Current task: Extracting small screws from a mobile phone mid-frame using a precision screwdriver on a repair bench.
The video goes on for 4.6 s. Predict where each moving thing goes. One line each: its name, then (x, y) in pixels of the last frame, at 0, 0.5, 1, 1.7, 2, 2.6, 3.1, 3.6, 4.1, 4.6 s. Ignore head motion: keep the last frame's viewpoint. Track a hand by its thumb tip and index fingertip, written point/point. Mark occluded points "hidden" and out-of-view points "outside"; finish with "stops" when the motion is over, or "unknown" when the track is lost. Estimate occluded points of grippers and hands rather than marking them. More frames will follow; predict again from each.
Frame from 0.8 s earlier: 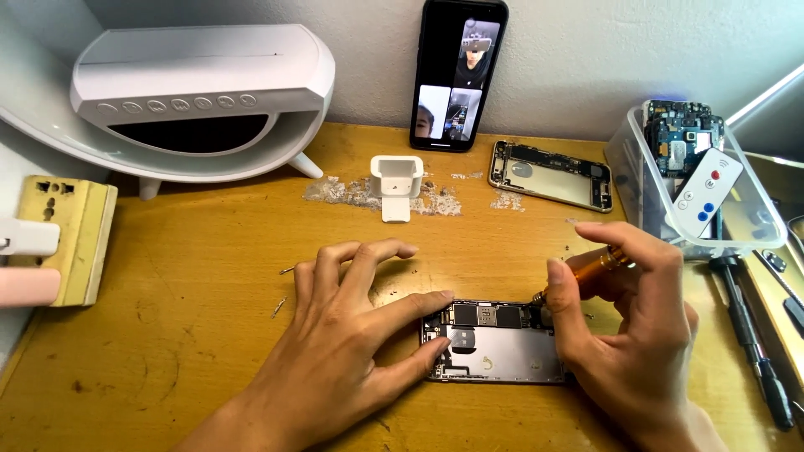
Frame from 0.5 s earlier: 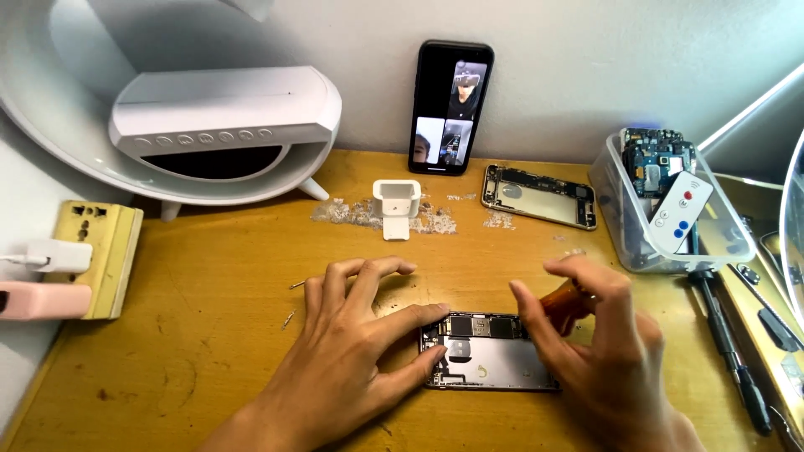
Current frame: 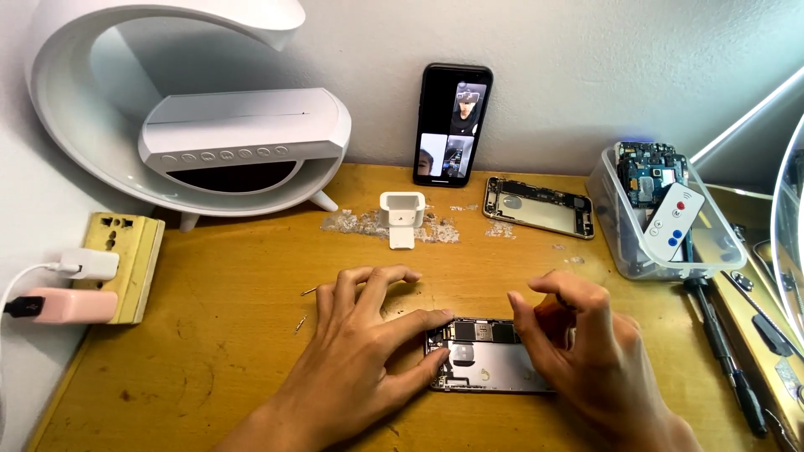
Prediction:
orange precision screwdriver: (550, 311) (551, 312) (551, 311) (550, 309) (554, 307) (554, 307) (549, 303) (549, 304) (551, 302) (568, 294)
left hand: (447, 360)/(452, 319) (446, 362)/(452, 322) (447, 361)/(451, 320) (447, 360)/(452, 319) (450, 369)/(451, 317) (463, 398)/(455, 326) stops
right hand: (514, 312)/(547, 283) (515, 312)/(549, 284) (522, 323)/(546, 292) (524, 326)/(541, 284) (526, 320)/(544, 276) (519, 317)/(541, 273) (523, 328)/(523, 261) (523, 342)/(523, 254) (523, 325)/(528, 249) (527, 313)/(560, 243)

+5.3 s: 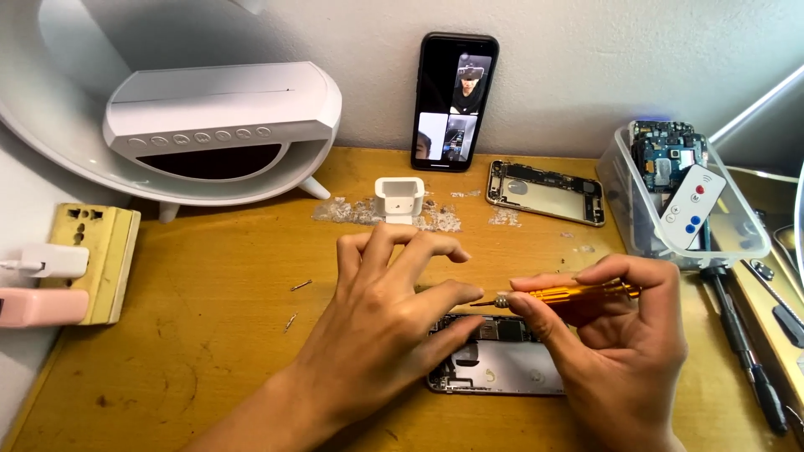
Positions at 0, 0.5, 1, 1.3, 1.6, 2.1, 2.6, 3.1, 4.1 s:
orange precision screwdriver: (565, 295) (563, 299) (565, 296) (594, 286) (615, 287) (611, 307) (602, 300) (586, 305) (580, 299)
left hand: (483, 324)/(474, 294) (477, 315)/(470, 306) (446, 292)/(447, 279) (447, 290)/(451, 274) (447, 291)/(452, 271) (447, 290)/(452, 270) (445, 291)/(453, 271) (444, 290)/(450, 269) (496, 358)/(476, 331)
right hand: (512, 312)/(579, 279) (508, 314)/(574, 285) (514, 310)/(583, 280) (540, 290)/(620, 244) (562, 288)/(648, 229) (558, 306)/(625, 263) (555, 305)/(619, 260) (534, 306)/(598, 268) (542, 315)/(578, 264)

